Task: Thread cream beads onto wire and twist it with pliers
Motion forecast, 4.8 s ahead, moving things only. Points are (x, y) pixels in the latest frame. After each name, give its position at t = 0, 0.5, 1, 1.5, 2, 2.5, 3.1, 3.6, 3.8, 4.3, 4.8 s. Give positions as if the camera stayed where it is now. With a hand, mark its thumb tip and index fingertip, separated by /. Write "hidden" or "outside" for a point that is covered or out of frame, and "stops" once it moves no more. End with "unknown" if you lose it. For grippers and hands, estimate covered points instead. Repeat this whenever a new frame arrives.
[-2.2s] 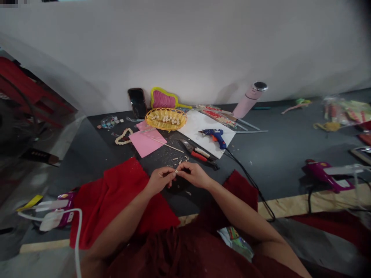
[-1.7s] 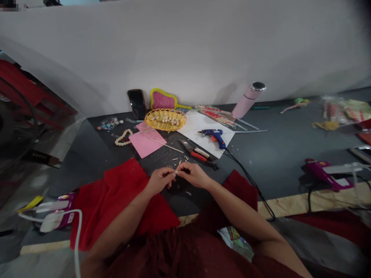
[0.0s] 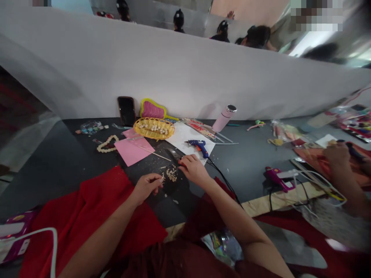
red-handled pliers: (181, 161) (182, 161) (185, 158) (171, 174) (168, 175) stops
short thin wire piece: (162, 178) (162, 177) (158, 169) (155, 164) (153, 167) stops
left hand: (163, 180)/(163, 181) (162, 179)/(163, 180) (157, 169)/(157, 171) (155, 166)/(156, 166) (156, 168)/(157, 169) (156, 169)/(157, 171) (155, 168)/(154, 169) (156, 170)/(155, 173) stops
right hand: (181, 167)/(181, 164) (185, 164)/(185, 162) (183, 172)/(180, 166) (180, 182)/(174, 178) (176, 183)/(171, 180) (175, 185)/(172, 185) (176, 181)/(172, 181) (179, 184)/(174, 183) stops

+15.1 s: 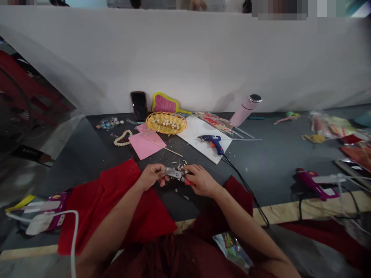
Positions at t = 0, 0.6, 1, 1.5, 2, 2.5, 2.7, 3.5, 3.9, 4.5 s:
red-handled pliers: (181, 177) (181, 174) (181, 174) (182, 175) (180, 177) (198, 155) (201, 155) (199, 160) stops
short thin wire piece: (165, 170) (164, 164) (163, 164) (165, 166) (165, 165) (164, 162) (165, 163) (165, 163) (166, 163) (172, 169)
left hand: (169, 173)/(166, 176) (169, 168)/(168, 168) (167, 167)/(165, 169) (169, 169)/(167, 171) (168, 167)/(167, 170) (165, 163)/(165, 166) (166, 164)/(165, 166) (166, 165)/(166, 167) (166, 165)/(165, 166) (173, 170)/(172, 171)
right hand: (190, 183)/(185, 180) (191, 180)/(185, 179) (189, 181)/(185, 178) (191, 182)/(185, 179) (189, 182)/(185, 183) (199, 164)/(200, 158) (200, 164)/(202, 157) (198, 180)/(197, 178) (190, 173)/(189, 176) (177, 170)/(175, 166)

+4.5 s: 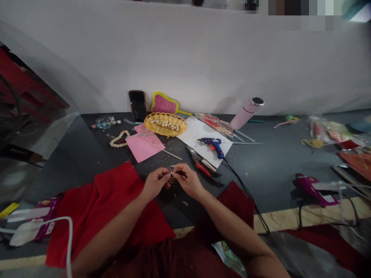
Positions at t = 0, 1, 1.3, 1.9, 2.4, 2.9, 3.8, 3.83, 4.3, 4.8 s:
right hand: (175, 175)/(174, 170) (174, 177)/(171, 177) (174, 177)/(171, 177) (175, 176)/(171, 176) (175, 177)/(171, 177) (175, 175)/(172, 176) (174, 175)/(173, 178) (174, 175)/(173, 178) (177, 175)/(171, 171) (175, 180)/(167, 171)

